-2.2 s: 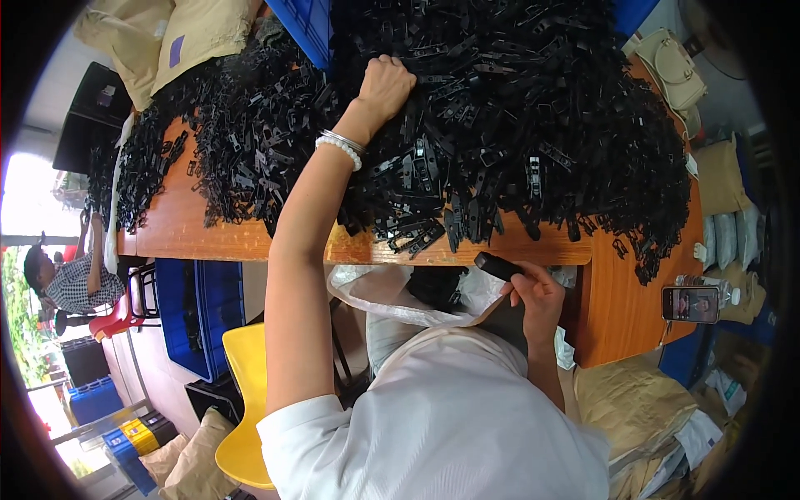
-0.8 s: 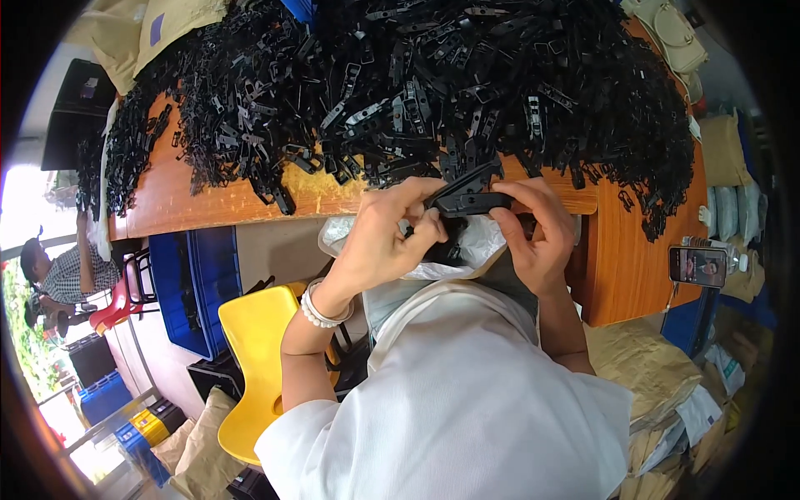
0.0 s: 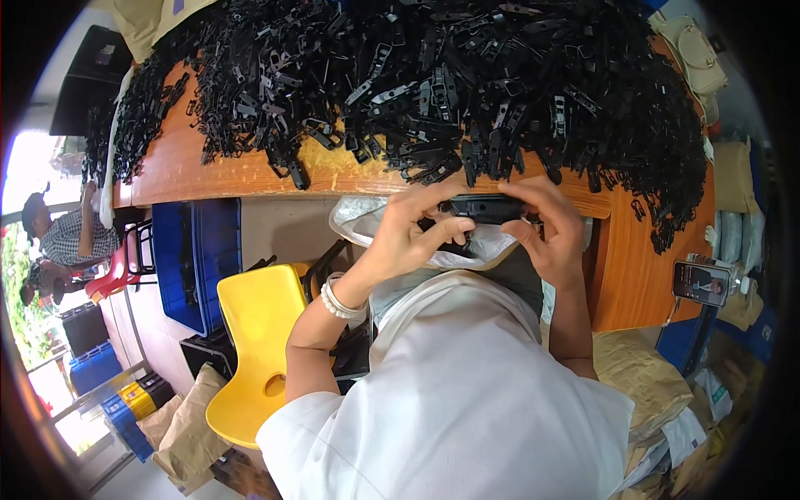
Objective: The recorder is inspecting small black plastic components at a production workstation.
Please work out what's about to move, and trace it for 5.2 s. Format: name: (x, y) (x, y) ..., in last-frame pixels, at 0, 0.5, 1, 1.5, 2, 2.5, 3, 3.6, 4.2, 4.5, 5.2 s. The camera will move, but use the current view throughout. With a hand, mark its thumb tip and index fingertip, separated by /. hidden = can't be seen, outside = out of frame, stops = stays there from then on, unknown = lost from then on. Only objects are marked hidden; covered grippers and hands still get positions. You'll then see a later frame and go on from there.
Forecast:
black plastic buckle body: hidden hidden hidden (413, 133) (498, 184) (507, 207) (553, 202) (521, 182) (494, 171) (509, 152) (523, 146)
small black buckle loop: hidden hidden hidden hidden (592, 179) (519, 202) hidden hidden hidden hidden hidden
left hand: (470, 231)/(467, 198) (322, 129)/(324, 123) (388, 133)/(387, 125) (432, 144)/(419, 129) (492, 186)/(503, 169) (504, 198)/(517, 196) (497, 137)/(510, 126) (500, 158)/(495, 180) (515, 183)/(510, 180) (501, 147)/(495, 151) outside
right hand: (505, 218)/(508, 188) (491, 235)/(484, 222) (507, 236)/(502, 228) (586, 196)/(587, 192) (603, 189)/(602, 182) (527, 217)/(524, 205) (565, 212)/(565, 204) (531, 190)/(530, 182) (518, 182)/(519, 170) (522, 163)/(515, 150) (541, 153)/(534, 144)

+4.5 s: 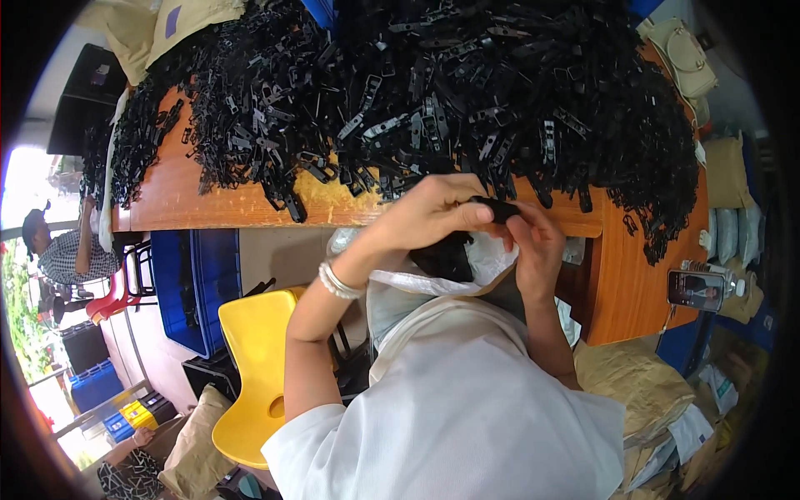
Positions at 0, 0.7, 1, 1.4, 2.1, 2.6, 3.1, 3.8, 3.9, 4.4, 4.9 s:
black plastic buckle body: (495, 209) (510, 195) (508, 199) (509, 204) (490, 226) (471, 256) hidden hidden hidden hidden hidden
black plastic lever strip: hidden hidden hidden (349, 8) (472, 215) (465, 250) hidden hidden hidden hidden hidden
black plastic buckle body: hidden hidden hidden hidden hidden hidden hidden (518, 168) (521, 168) (542, 229) (527, 245)
small black buckle loop: hidden hidden hidden hidden hidden hidden hidden (642, 223) (642, 223) (586, 227) (538, 246)
left hand: (487, 208)/(482, 209) (341, 5)/(344, 1) (363, 9)/(346, 4) (358, 8)/(349, 11) (458, 237)/(477, 194) (460, 273)/(463, 240) (462, 222)/(467, 212) (515, 171)/(514, 165) (520, 176)/(523, 165) (541, 222)/(548, 217) (525, 234)/(527, 227)
right hand: (508, 217)/(502, 203) (527, 202)/(522, 191) (527, 205)/(520, 195) (528, 214)/(522, 202) (503, 234)/(504, 216) (486, 258)/(486, 233) (492, 264)/(489, 249) (614, 235)/(615, 229) (632, 236)/(633, 231) (596, 238)/(594, 232) (535, 268)/(540, 250)

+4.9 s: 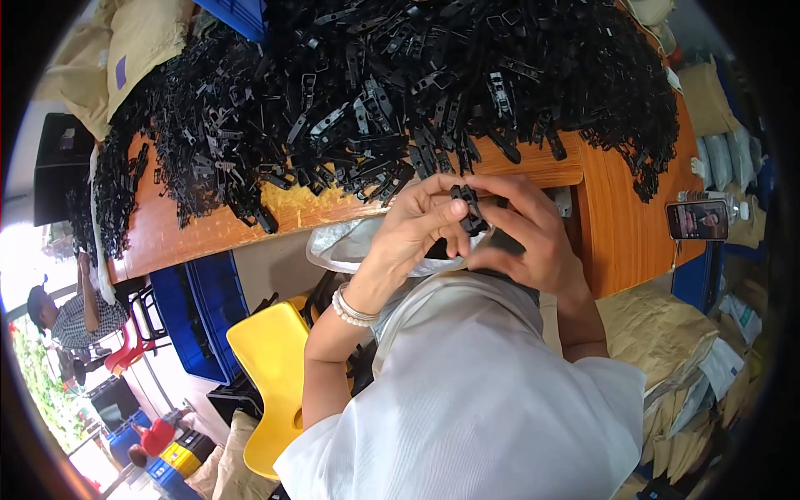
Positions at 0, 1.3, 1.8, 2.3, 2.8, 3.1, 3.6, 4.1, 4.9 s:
black plastic buckle body: (468, 209) (479, 206) (529, 190) (512, 194) (476, 207) (488, 212) (559, 185) (550, 177) (533, 173)
black slotted plastic strip: hidden hidden hidden hidden hidden hidden hidden (519, 106) (511, 166)
left hand: (461, 196)/(469, 188) (484, 223)/(468, 189) (446, 192)/(448, 186) (422, 126)/(424, 118) (430, 128)/(407, 120) (457, 133)/(435, 124) (559, 116)/(559, 100) (539, 110)/(524, 100) (498, 155)/(507, 183)
right hand: (483, 233)/(482, 210) (502, 220)/(500, 207) (539, 205)/(538, 195) (526, 202)/(522, 197) (494, 214)/(491, 208) (500, 219)/(498, 213) (566, 193)/(564, 192) (557, 189)/(558, 184) (550, 177)/(545, 178)

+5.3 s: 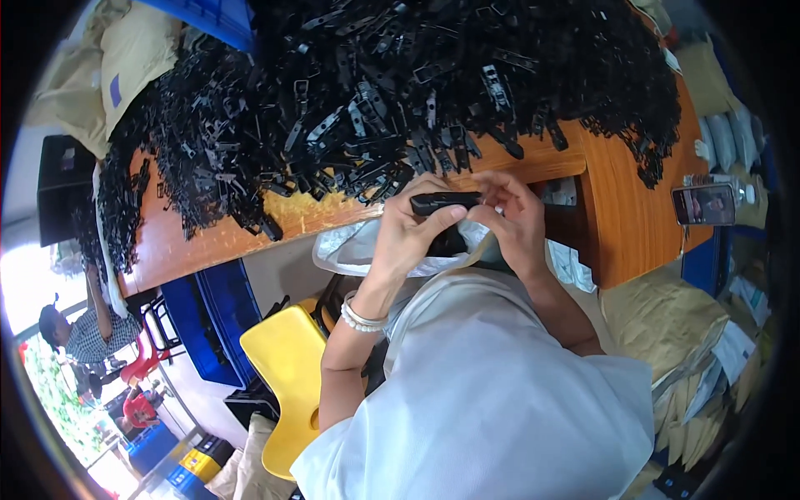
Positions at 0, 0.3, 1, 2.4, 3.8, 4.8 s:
black plastic buckle body: (445, 203) (461, 205) (468, 211) (452, 203) (430, 235) (430, 235)
black plastic lever strip: hidden hidden (251, 1) (390, 203) hidden hidden
black plastic buckle body: hidden hidden hidden hidden (362, 193) (437, 171)
left hand: (462, 209)/(457, 204) (424, 214)/(426, 196) (245, 14)/(248, 15) (376, 238)/(389, 190) (361, 195)/(358, 189) (448, 188)/(440, 153)
right hand: (470, 212)/(473, 193) (455, 205)/(448, 187) (453, 182)/(448, 170) (442, 225)/(439, 203) (474, 243)/(467, 235) (634, 156)/(648, 139)

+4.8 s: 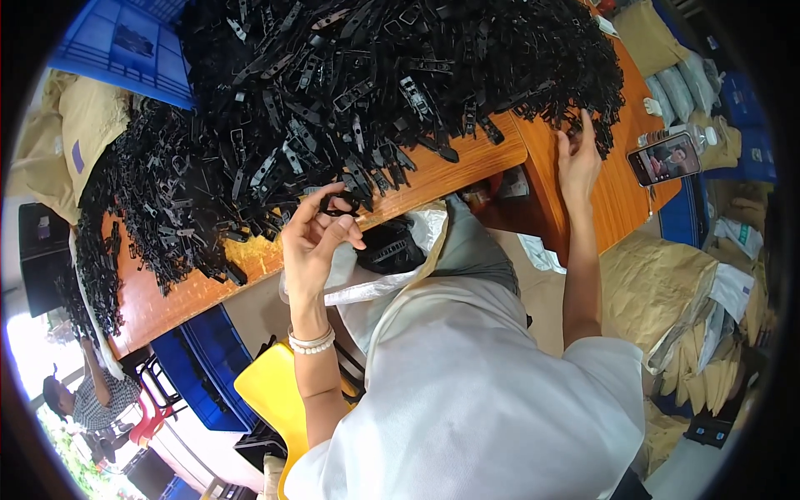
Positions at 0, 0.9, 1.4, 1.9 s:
black plastic buckle body: (339, 204) (356, 253) (406, 225) (355, 239)
left hand: (353, 218)/(340, 185) (359, 262)/(357, 232) (274, 219)/(266, 201) (286, 246)/(282, 240)
right hand: (566, 132)/(579, 110) (382, 265)/(364, 251) (422, 231)/(418, 224) (375, 243)/(370, 233)

